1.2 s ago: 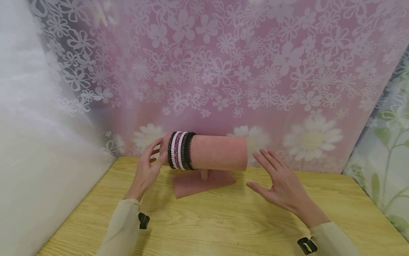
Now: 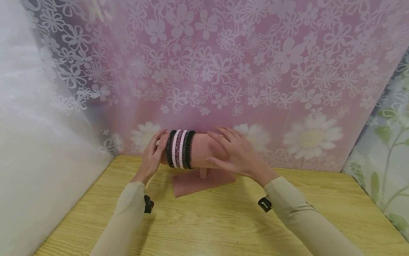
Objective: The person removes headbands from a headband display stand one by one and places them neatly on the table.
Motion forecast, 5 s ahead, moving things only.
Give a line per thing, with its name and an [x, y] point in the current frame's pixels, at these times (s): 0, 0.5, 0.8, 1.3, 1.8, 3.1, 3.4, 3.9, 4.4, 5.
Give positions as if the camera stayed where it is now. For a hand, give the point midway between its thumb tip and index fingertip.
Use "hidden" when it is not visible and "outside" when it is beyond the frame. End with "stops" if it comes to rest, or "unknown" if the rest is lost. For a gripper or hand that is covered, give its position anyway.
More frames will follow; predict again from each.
black toothed headband: [190, 147] [190, 147] [190, 147] [190, 147] [190, 147] [194, 148] [194, 147] [195, 147] [197, 148] [199, 148]
right hand: [212, 147] [203, 144] [197, 143] [193, 142] [193, 143] [196, 143] [196, 143] [199, 143] [200, 144] [202, 144]

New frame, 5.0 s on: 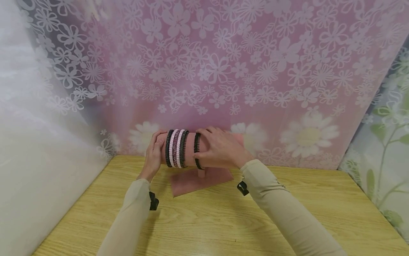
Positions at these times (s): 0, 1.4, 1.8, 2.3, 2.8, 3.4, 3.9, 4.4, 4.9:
black toothed headband: [197, 147] [202, 148] [205, 148] [207, 148] [209, 148] [211, 148] [214, 148] [217, 149] [221, 149]
right hand: [200, 143] [205, 143] [208, 143] [210, 144] [212, 144] [214, 144] [217, 145] [219, 145] [223, 145]

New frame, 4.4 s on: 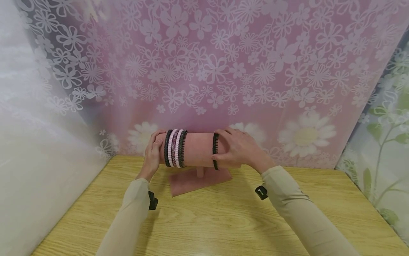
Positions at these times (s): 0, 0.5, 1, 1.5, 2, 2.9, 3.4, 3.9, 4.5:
black toothed headband: [215, 149] [219, 148] [222, 149] [224, 149] [226, 149] [230, 149] [233, 149] [237, 148] [239, 148]
right hand: [218, 145] [221, 145] [224, 145] [227, 145] [228, 145] [232, 145] [235, 146] [238, 146] [241, 150]

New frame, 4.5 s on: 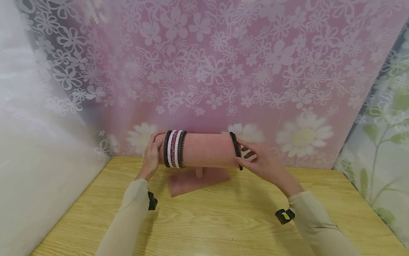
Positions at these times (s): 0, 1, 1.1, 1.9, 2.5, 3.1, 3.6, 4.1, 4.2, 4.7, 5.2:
black toothed headband: [237, 148] [241, 146] [242, 145] [254, 150] [276, 159] [286, 167] [297, 170] [302, 178] [303, 178] [311, 181] [316, 183]
right hand: [239, 150] [248, 156] [249, 156] [265, 163] [286, 173] [300, 183] [312, 188] [319, 191] [320, 192] [328, 193] [335, 193]

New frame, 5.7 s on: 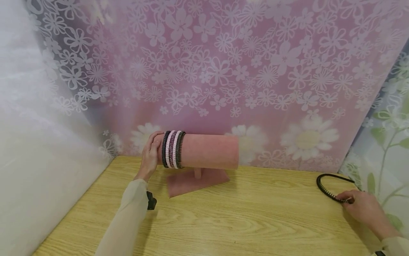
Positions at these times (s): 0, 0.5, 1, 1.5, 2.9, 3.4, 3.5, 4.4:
right hand: [343, 200] [344, 200] [342, 199] [332, 190] [306, 175] [296, 169] [294, 169] [277, 164]

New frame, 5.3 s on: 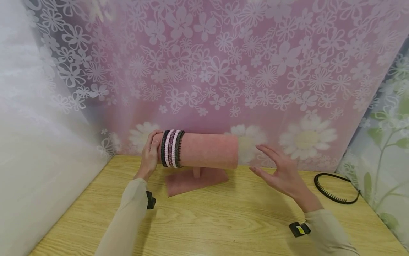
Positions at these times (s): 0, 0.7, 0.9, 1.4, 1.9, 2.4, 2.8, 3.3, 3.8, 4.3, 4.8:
right hand: [258, 158] [242, 154] [238, 151] [228, 149] [219, 147] [212, 144] [204, 143] [193, 142] [188, 140] [183, 141] [183, 141]

